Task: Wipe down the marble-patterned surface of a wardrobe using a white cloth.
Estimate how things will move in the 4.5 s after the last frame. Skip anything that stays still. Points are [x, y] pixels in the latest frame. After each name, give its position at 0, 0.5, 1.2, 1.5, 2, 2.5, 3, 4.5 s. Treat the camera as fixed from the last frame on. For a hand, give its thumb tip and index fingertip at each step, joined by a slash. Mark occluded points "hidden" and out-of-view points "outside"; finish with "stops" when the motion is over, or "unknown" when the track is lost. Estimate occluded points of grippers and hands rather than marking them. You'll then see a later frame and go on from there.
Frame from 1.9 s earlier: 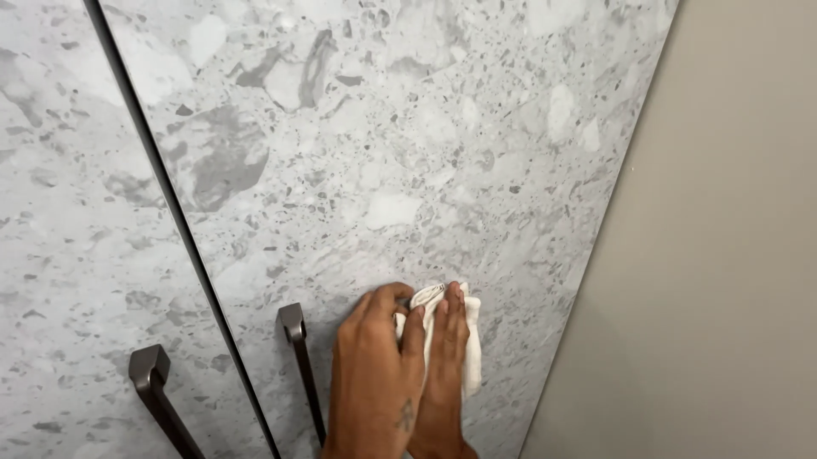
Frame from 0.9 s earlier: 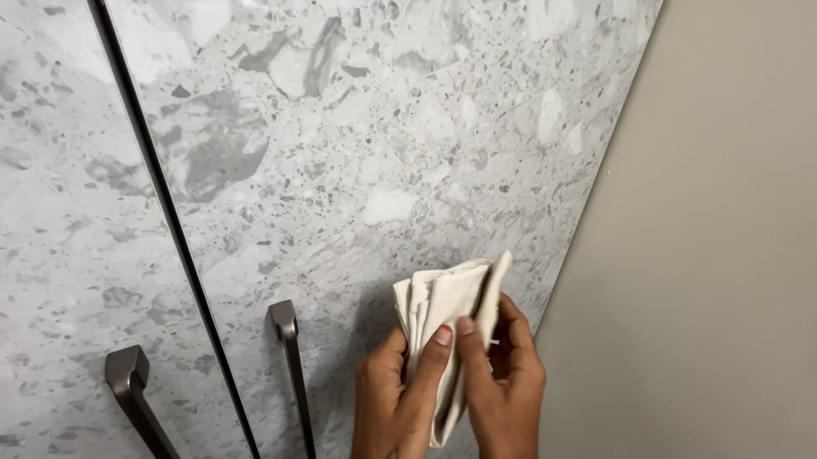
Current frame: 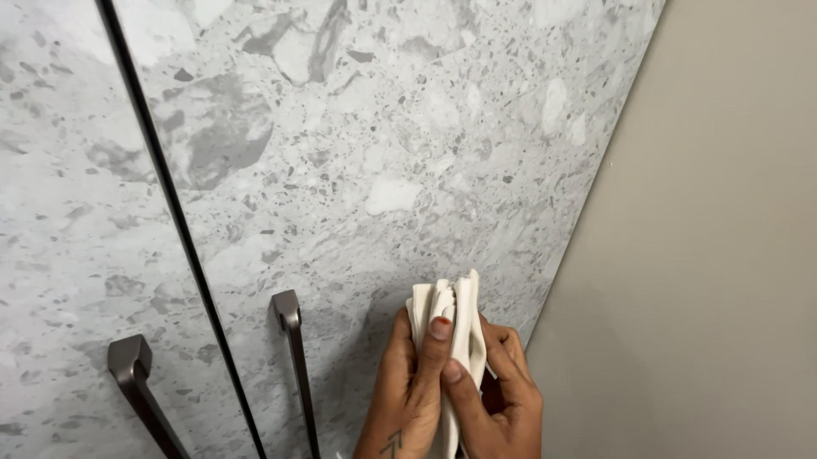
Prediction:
white cloth: [449, 344] [453, 358] [460, 354] [480, 369] [471, 329] [428, 293] [415, 292] [458, 272]
left hand: [432, 315]/[450, 307] [437, 315]/[450, 310] [463, 313]/[454, 309] [435, 302]/[434, 302] [435, 306]/[450, 310] [408, 313]/[407, 285] [390, 312]/[400, 305] [369, 320]/[372, 298]
right hand: [451, 360]/[465, 313] [497, 354]/[481, 337] [462, 359]/[478, 312] [537, 351]/[533, 325] [441, 381]/[480, 317] [406, 351]/[413, 319] [379, 362]/[388, 322] [428, 296]/[470, 248]

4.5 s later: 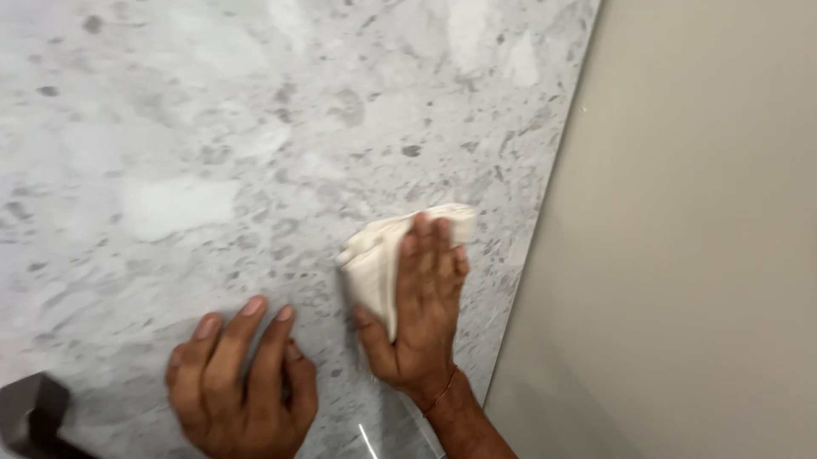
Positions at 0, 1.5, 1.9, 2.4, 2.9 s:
white cloth: [396, 273] [493, 237] [511, 238] [538, 232] [541, 225]
left hand: [284, 343]/[285, 316] [280, 375]/[280, 340] [280, 376]/[274, 343] [284, 378]/[276, 345] [284, 379]/[280, 346]
right hand: [359, 306]/[408, 240] [466, 262]/[511, 195] [486, 257]/[529, 193] [519, 246]/[566, 187] [526, 240]/[567, 177]

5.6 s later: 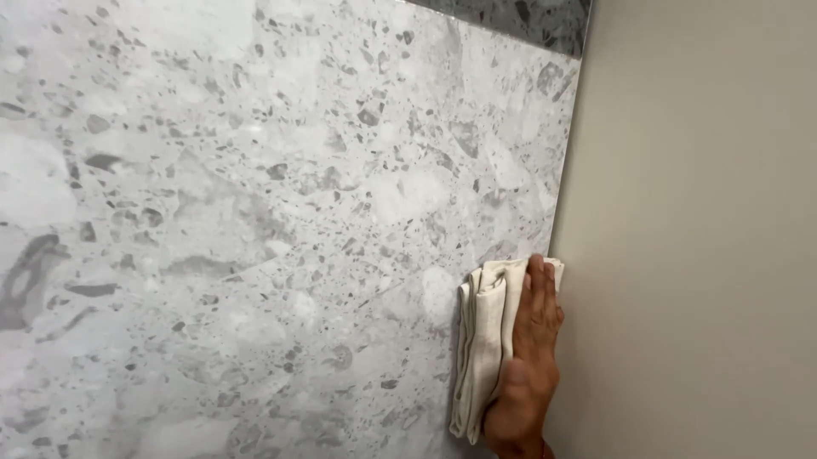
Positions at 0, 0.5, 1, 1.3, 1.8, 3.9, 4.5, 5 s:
white cloth: [495, 337] [506, 315] [520, 317] [507, 298] [498, 223] outside outside outside
right hand: [494, 350]/[520, 287] [550, 353]/[551, 288] [490, 307]/[559, 239] [472, 290]/[555, 208] [459, 246]/[547, 158] outside outside outside

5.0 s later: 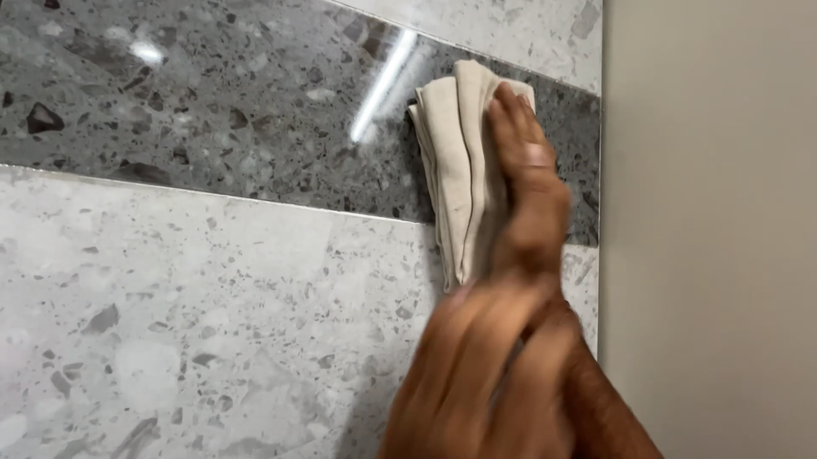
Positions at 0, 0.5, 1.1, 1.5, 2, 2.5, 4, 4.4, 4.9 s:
white cloth: [467, 166] [478, 148] [503, 267] [495, 364] [478, 398] [468, 428] [403, 165] [402, 150] [382, 126]
left hand: [552, 361]/[547, 333] [535, 175]/[502, 79] [524, 340]/[535, 222] outside/[541, 352] outside/[510, 391] outside/[505, 405] [261, 312]/[210, 130] [128, 265]/[89, 135] [67, 273]/[48, 147]
right hand: [518, 153]/[509, 90] [625, 235]/[603, 182] [658, 271]/[618, 221] [608, 246]/[582, 202] [598, 236]/[572, 197] [593, 235]/[560, 200] [378, 137]/[448, 74] [375, 120]/[450, 70] [336, 111]/[432, 43]

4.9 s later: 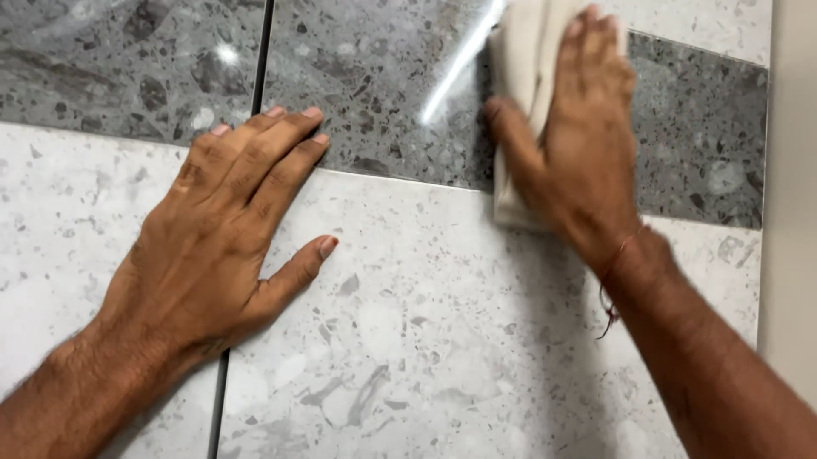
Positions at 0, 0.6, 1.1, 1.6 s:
white cloth: [546, 107] [507, 149] [523, 114] [449, 103]
right hand: [510, 95]/[603, 21] [470, 178]/[527, 52] [486, 126]/[554, 22] [428, 105]/[479, 8]

